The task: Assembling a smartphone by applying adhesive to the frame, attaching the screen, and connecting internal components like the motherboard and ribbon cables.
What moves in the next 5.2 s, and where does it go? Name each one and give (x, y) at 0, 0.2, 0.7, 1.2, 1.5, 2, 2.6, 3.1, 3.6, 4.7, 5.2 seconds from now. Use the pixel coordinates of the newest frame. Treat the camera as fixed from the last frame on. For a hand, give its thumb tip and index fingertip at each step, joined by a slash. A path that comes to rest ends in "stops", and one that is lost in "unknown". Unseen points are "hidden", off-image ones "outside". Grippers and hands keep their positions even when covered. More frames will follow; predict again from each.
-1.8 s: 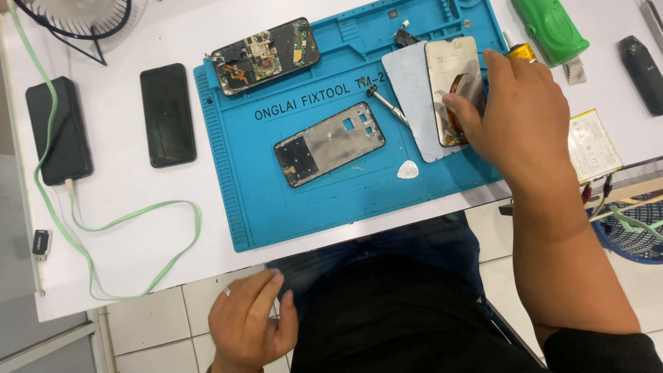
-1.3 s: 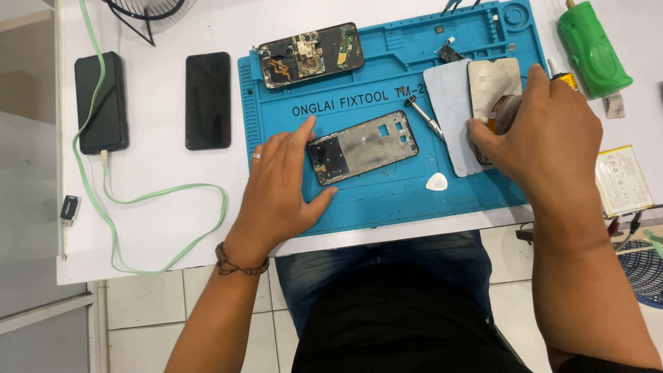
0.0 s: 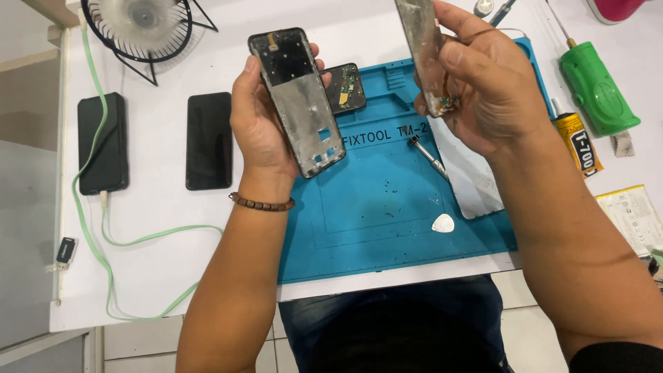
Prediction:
metal phone mid-frame: (297, 102) (314, 109) (312, 110) (298, 94) (287, 90) (287, 90) (286, 85) (292, 84) (342, 99) (345, 107) (345, 101)
phone screen with orange ribbon cable: (425, 47) (400, 57) (416, 62) (395, 69) (383, 77) (414, 65) (403, 71) (387, 80) (361, 97) (344, 108) (344, 104)
left hand: (258, 61)/(294, 38) (277, 66)/(318, 49) (265, 66)/(319, 49) (251, 68)/(261, 29) (237, 66)/(240, 24) (231, 66)/(243, 30) (227, 64)/(238, 33) (248, 68)/(237, 28) (331, 96)/(292, 39) (336, 102)/(305, 46) (339, 105)/(307, 43)
right hand: (443, 54)/(417, 2) (422, 90)/(399, 7) (449, 36)/(405, 17) (433, 51)/(384, 26) (404, 90)/(382, 33) (444, 44)/(417, 15) (423, 63)/(409, 23) (402, 97)/(399, 28) (363, 136)/(370, 49) (351, 151)/(360, 67) (347, 149)/(356, 71)

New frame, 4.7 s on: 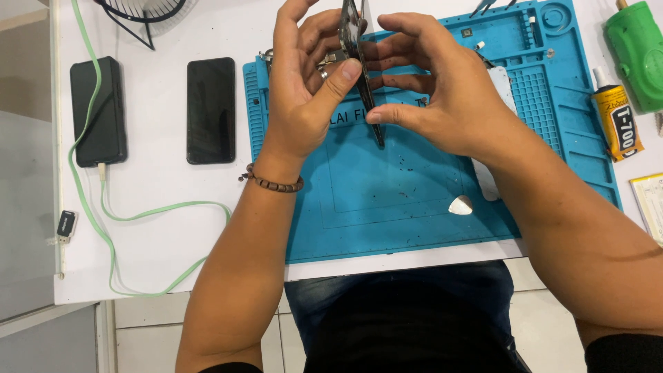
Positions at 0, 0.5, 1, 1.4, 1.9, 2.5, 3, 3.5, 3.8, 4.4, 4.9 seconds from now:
metal phone mid-frame: (362, 75) (362, 68) (360, 66) (359, 66) (356, 58) (363, 65) (354, 57) (346, 53) (345, 59) (354, 41) (354, 25)
phone screen with orange ribbon cable: (366, 70) (367, 64) (363, 64) (361, 65) (361, 54) (363, 65) (354, 57) (346, 53) (345, 59) (354, 41) (354, 25)
left hand: (354, 65)/outside (358, 68)/outside (362, 70)/outside (362, 70)/(345, 4) (366, 59)/(348, 12) (338, 39)/(335, 14) (318, 30)/(309, 3) (281, 12)/outside (285, 15)/outside (286, 15)/outside (296, 18)/outside
right hand: (368, 124)/(384, 24) (365, 121)/(378, 29) (363, 122)/(372, 31) (362, 122)/(371, 37) (355, 109)/(378, 32) (387, 70)/(389, 70) (393, 64)/(393, 34) (399, 65)/(400, 69) (397, 71)/(395, 67) (411, 51)/(407, 54) (395, 69)/(415, 18)

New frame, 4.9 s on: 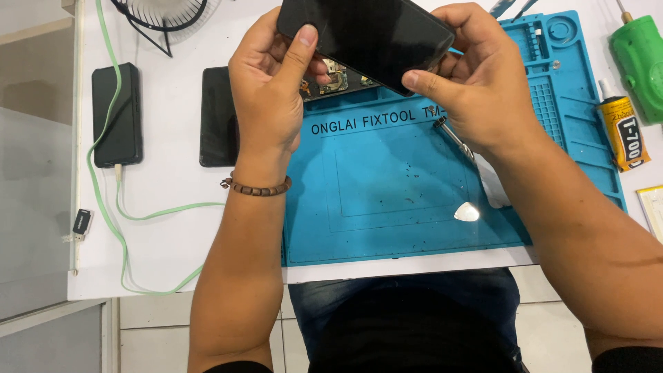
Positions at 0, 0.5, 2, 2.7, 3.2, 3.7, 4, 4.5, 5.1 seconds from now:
metal phone mid-frame: (365, 37) (331, 63) (259, 65) (283, 70) (287, 71) (296, 77) (294, 77) (334, 111) (332, 103)
phone motherboard: hidden hidden (327, 68) (332, 57) (336, 33) (355, 28) (364, 41) (389, 25) (395, 24)
left hand: (310, 31)/(309, 7) (293, 40)/(347, 22) (219, 30)/(225, 25) (259, 22)/(254, 11) (281, 28)/(265, 18) (297, 35)/(283, 18) (298, 40)/(289, 16) (357, 87)/(354, 62) (352, 72)/(350, 60)
right hand: (404, 79)/(424, 32) (408, 85)/(391, 65) (331, 68)/(357, 55) (332, 46)/(343, 36) (350, 35)/(351, 26) (369, 25)/(368, 16) (375, 53)/(380, 36) (387, 56)/(401, 31) (388, 50)/(405, 27)

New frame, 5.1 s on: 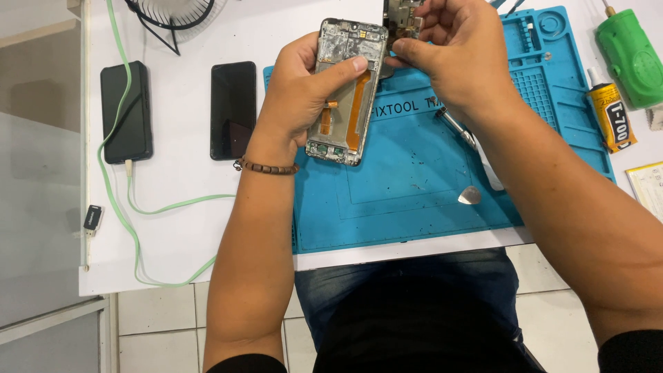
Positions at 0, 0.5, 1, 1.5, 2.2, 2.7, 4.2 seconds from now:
metal phone mid-frame: (345, 91) (353, 105) (372, 95) (378, 92) (384, 91) (388, 89) (378, 80)
phone motherboard: (402, 17) (406, 19) (409, 28) (397, 49) (391, 50) (392, 54) (373, 36)
left hand: (365, 61)/(361, 50) (381, 91)/(367, 57) (395, 84)/(370, 20) (405, 81)/(376, 32) (411, 81)/(378, 28) (410, 84)/(384, 34) (367, 48)/(360, 17)
right hand: (395, 41)/(412, 19) (418, 31)/(428, 3) (427, 50)/(451, 3) (421, 53)/(425, 28) (410, 50)/(425, 32) (406, 51)/(421, 36) (412, 66)/(403, 26)

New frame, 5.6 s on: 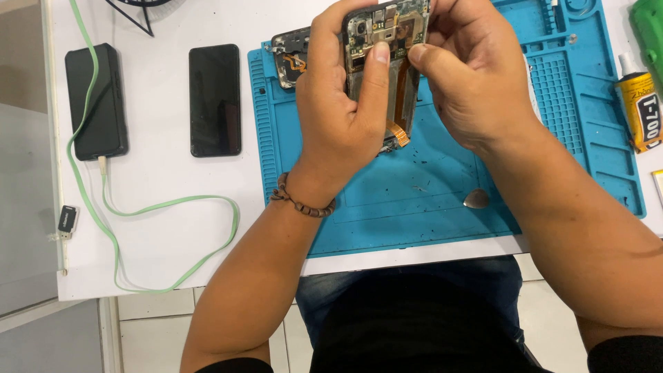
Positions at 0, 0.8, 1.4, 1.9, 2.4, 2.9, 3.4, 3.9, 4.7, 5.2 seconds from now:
metal phone mid-frame: (390, 75) (384, 75) (388, 74) (379, 56) (380, 46) (381, 45) (383, 46) (383, 46) (390, 60) (389, 63)
phone motherboard: (384, 31) (381, 26) (380, 21) (347, 13) (354, 21) (356, 22) (357, 24) (357, 25) (365, 24) (364, 27)
left hand: (379, 48)/(371, 11) (373, 39)/outside (360, 36)/(364, 14) (338, 28)/(332, 18) (353, 39)/(344, 15) (357, 37)/outside (361, 42)/outside (365, 42)/outside (367, 45)/outside (366, 45)/outside
right hand: (414, 53)/(409, 16) (409, 42)/(408, 17) (416, 43)/(418, 11) (404, 67)/(390, 49) (375, 61)/(392, 59) (380, 54)/(377, 44) (376, 57)/(372, 45) (372, 60)/(380, 58) (411, 39)/(421, 19) (409, 42)/(418, 14)

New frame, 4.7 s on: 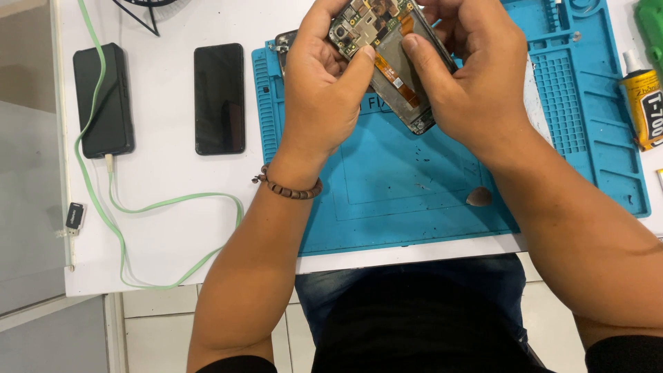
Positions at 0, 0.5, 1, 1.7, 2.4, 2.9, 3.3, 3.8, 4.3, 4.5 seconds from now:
metal phone mid-frame: (393, 58) (391, 61) (391, 61) (390, 71) (386, 76) (388, 78) (393, 78) (391, 82) (393, 80) (397, 80)
phone motherboard: (368, 23) (367, 25) (367, 25) (379, 34) (376, 38) (377, 38) (379, 37) (376, 42) (368, 38) (373, 37)
left hand: (369, 44)/outside (369, 44)/outside (367, 44)/outside (368, 31)/(385, 20) (362, 32)/(379, 37) (364, 31)/(378, 26) (360, 33)/(381, 17) (362, 34)/(378, 33) (373, 39)/(380, 28) (374, 38)/(379, 32)
right hand: (414, 37)/(423, 17) (412, 40)/(420, 12) (411, 40)/(428, 20) (406, 40)/(412, 37) (399, 49)/(409, 49) (400, 51)/(407, 47) (401, 50)/(411, 44) (399, 54)/(408, 48) (406, 43)/(396, 32) (406, 47)/(399, 36)

